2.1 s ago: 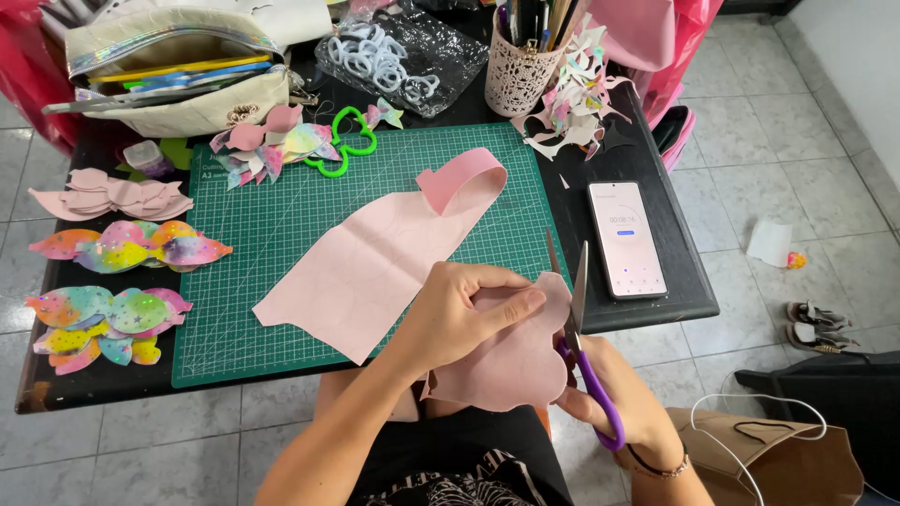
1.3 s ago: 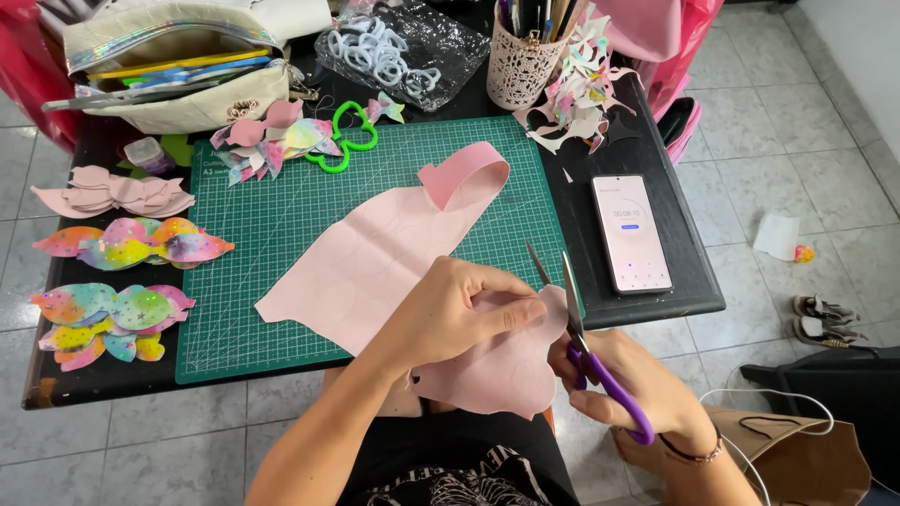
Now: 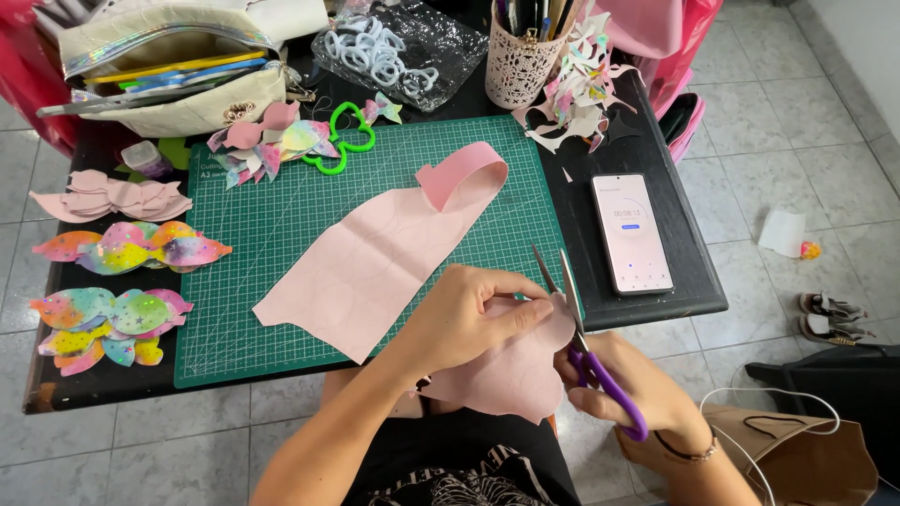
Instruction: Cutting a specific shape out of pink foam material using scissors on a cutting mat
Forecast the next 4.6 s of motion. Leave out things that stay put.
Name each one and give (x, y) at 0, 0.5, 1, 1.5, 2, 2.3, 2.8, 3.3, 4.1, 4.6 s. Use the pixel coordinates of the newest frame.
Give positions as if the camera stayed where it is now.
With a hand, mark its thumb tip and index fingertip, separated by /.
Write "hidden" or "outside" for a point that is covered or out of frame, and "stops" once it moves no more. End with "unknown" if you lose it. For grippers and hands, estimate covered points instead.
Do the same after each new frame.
purple-handled scissors: (581, 347) (568, 343) (569, 336) (614, 264) (549, 150) (552, 220) (576, 258) (578, 318) (540, 355) (592, 307)
small pink foam sheet: (512, 365) (513, 357) (512, 354) (455, 359) (435, 426) (461, 395) (443, 259) (471, 270) (476, 272) (455, 258)
left hand: (550, 308)/(553, 309) (548, 300)/(551, 303) (550, 294)/(553, 297) (479, 305)/(482, 291) (445, 401)/(445, 380) (471, 370)/(471, 349) (493, 320)/(500, 315) (503, 293)/(506, 279) (517, 299)/(516, 289) (485, 284)/(489, 281)
right hand: (576, 403)/(588, 385) (538, 373)/(562, 380) (545, 363)/(561, 369) (575, 290)/(595, 288) (557, 161)/(575, 152) (528, 264)/(543, 259) (513, 292)/(555, 291) (542, 348)/(547, 346) (514, 382)/(527, 389) (559, 330)/(560, 337)

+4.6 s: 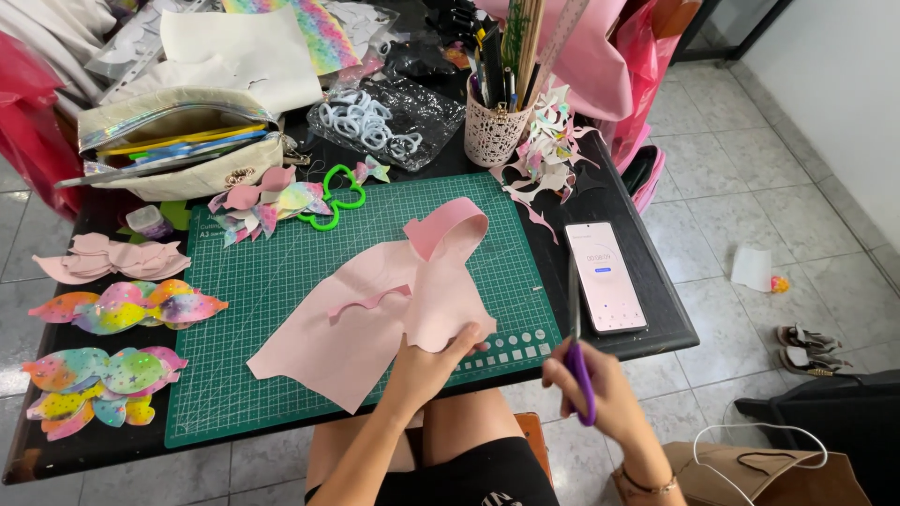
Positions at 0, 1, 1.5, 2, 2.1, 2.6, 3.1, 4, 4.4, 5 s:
purple-handled scissors: (575, 344) (551, 308) (535, 415) (518, 401) stops
small pink foam sheet: (446, 302) (478, 311) (478, 300) (500, 303) stops
left hand: (474, 325)/(478, 323) (486, 344)/(462, 328) (477, 350)/(468, 312) (491, 361)/(484, 320) (493, 361)/(484, 320) (495, 364)/(488, 321) (497, 365)/(487, 326) (507, 363)/(483, 329) (508, 367)/(481, 341) (506, 369)/(483, 356)
right hand: (546, 367)/(548, 375) (497, 337)/(530, 338) (528, 459)/(540, 459) (514, 454)/(524, 436) (516, 455)/(525, 435) (513, 451)/(527, 435) (513, 451)/(533, 441) (511, 443)/(506, 436) (513, 444)/(502, 434) (519, 445)/(510, 439)

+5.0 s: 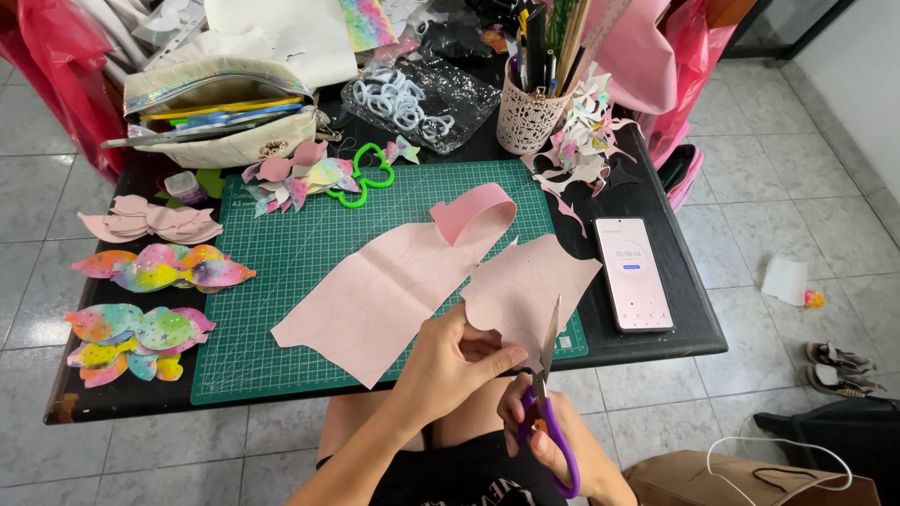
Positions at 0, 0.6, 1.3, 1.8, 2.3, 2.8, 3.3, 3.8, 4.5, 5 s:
purple-handled scissors: (541, 392) (542, 392) (542, 390) (544, 389) (550, 390) (559, 394) stops
small pink foam sheet: (527, 288) (534, 290) (539, 297) (543, 304) (552, 311) (558, 321) (555, 327) (550, 338) (545, 342) (529, 338)
left hand: (525, 356)/(502, 342) (521, 347)/(486, 334) (518, 351)/(466, 337) (523, 357)/(483, 338) (526, 367)/(487, 344) (525, 369)/(507, 341) (521, 375)/(528, 334) (516, 382)/(520, 342) (512, 386)/(513, 348) (504, 367)/(505, 304)
right hand: (534, 432)/(523, 426) (532, 438)/(532, 433) (540, 441)/(546, 440) (544, 440)/(553, 436) (558, 444)/(561, 435) (566, 448)/(571, 436) (565, 453)/(578, 439) (562, 461)/(583, 439) (559, 460)/(590, 436) (552, 454)/(586, 434)

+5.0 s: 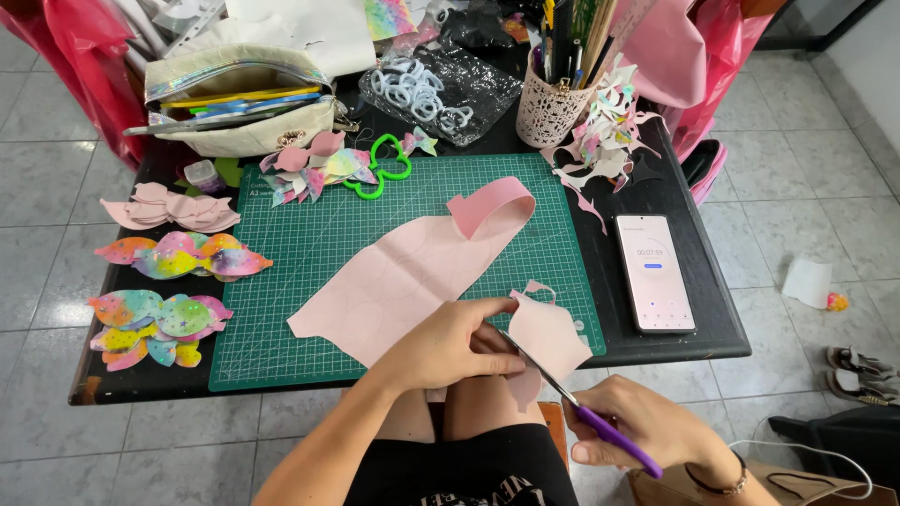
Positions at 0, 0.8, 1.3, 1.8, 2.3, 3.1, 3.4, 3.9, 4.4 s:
purple-handled scissors: (570, 401) (524, 426) (518, 428) (519, 430) (532, 429) (541, 428) stops
small pink foam sheet: (546, 339) (527, 345) (527, 349) (531, 350) (546, 346) (543, 329) (550, 327) (550, 327) (558, 331)
left hand: (520, 368)/(521, 303) (506, 374)/(506, 377) (503, 380)/(504, 383) (506, 381)/(507, 385) (513, 358)/(507, 370) (515, 362)/(498, 379) (524, 370)/(506, 385) (522, 371)/(509, 386) (517, 368)/(506, 386)
right hand: (567, 457)/(602, 438) (507, 462)/(524, 470) (501, 456)/(512, 465) (498, 456)/(512, 470) (514, 454)/(519, 462) (533, 461)/(521, 464) (533, 456)/(515, 455) (529, 453)/(513, 456) (530, 457)/(522, 462)

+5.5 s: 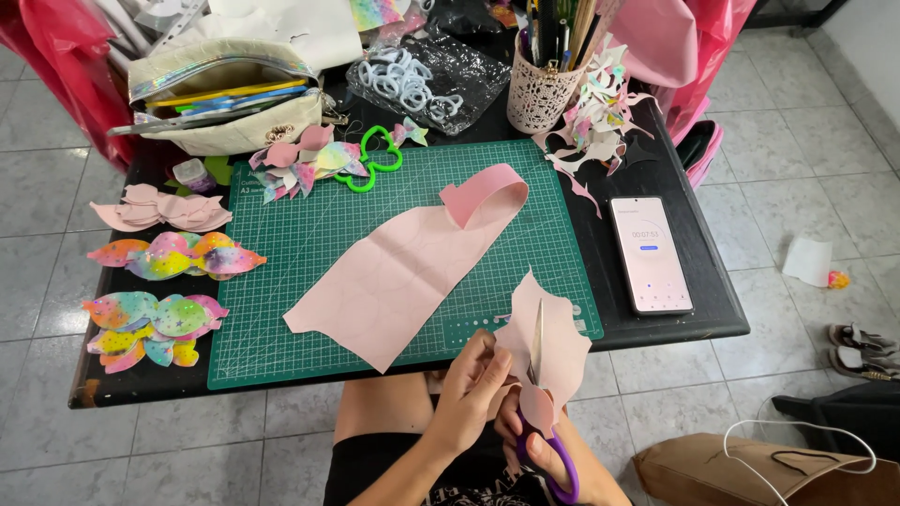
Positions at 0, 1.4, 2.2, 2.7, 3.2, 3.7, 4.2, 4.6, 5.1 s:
purple-handled scissors: (534, 401) hidden hidden hidden (506, 387) (511, 397) (515, 401) stops
small pink foam sheet: (546, 337) (525, 340) (515, 323) (532, 341) (537, 343) (542, 350) (544, 363) stops
left hand: (507, 353)/(498, 375) (474, 320)/(461, 345) (485, 324)/(477, 342) (482, 333)/(473, 357) (483, 338)/(472, 362) (486, 348)/(466, 371) (489, 356)/(466, 380) (492, 360)/(471, 383) (497, 362)/(486, 385)

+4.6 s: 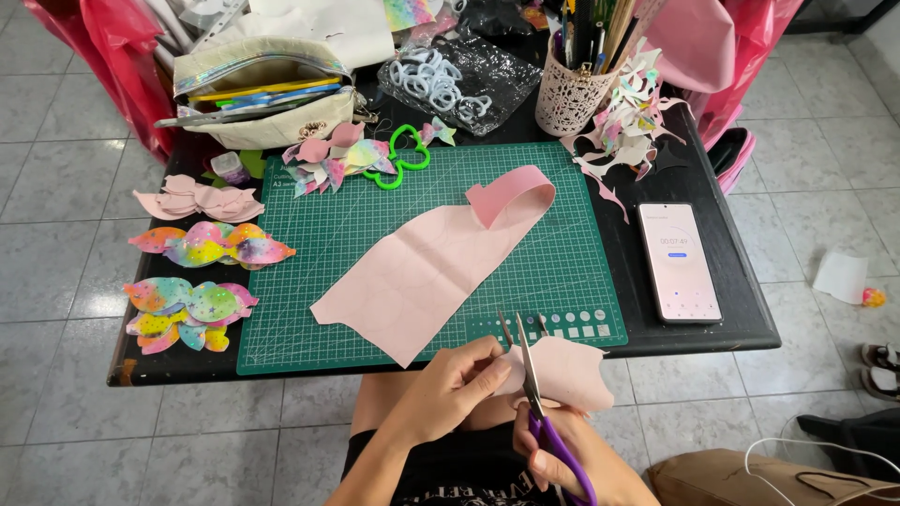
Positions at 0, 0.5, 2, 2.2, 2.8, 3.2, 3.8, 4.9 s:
purple-handled scissors: (536, 408) (536, 409) (539, 387) (532, 380) (515, 323) (580, 358) (623, 380) (599, 400)
small pink foam sheet: (564, 372) (557, 371) (554, 343) (555, 333) (532, 300) (532, 300) (530, 304) (535, 289)
pink foam bow cutout: hidden hidden hidden (523, 355) (473, 276) (303, 133) (332, 136) (332, 136)
left hand: (511, 364)/(489, 385) (516, 366)/(504, 388) (525, 345)/(513, 369) (527, 335)/(518, 364) (475, 269)/(470, 283) (348, 152)/(351, 116) (519, 316)/(501, 272) (529, 315)/(498, 314)
right hand: (533, 458)/(536, 458) (541, 460)/(537, 450) (523, 424)/(528, 428) (506, 404)/(509, 414) (485, 344)/(506, 368) (548, 371)/(553, 393) (585, 393)/(595, 413) (588, 435)/(581, 429)

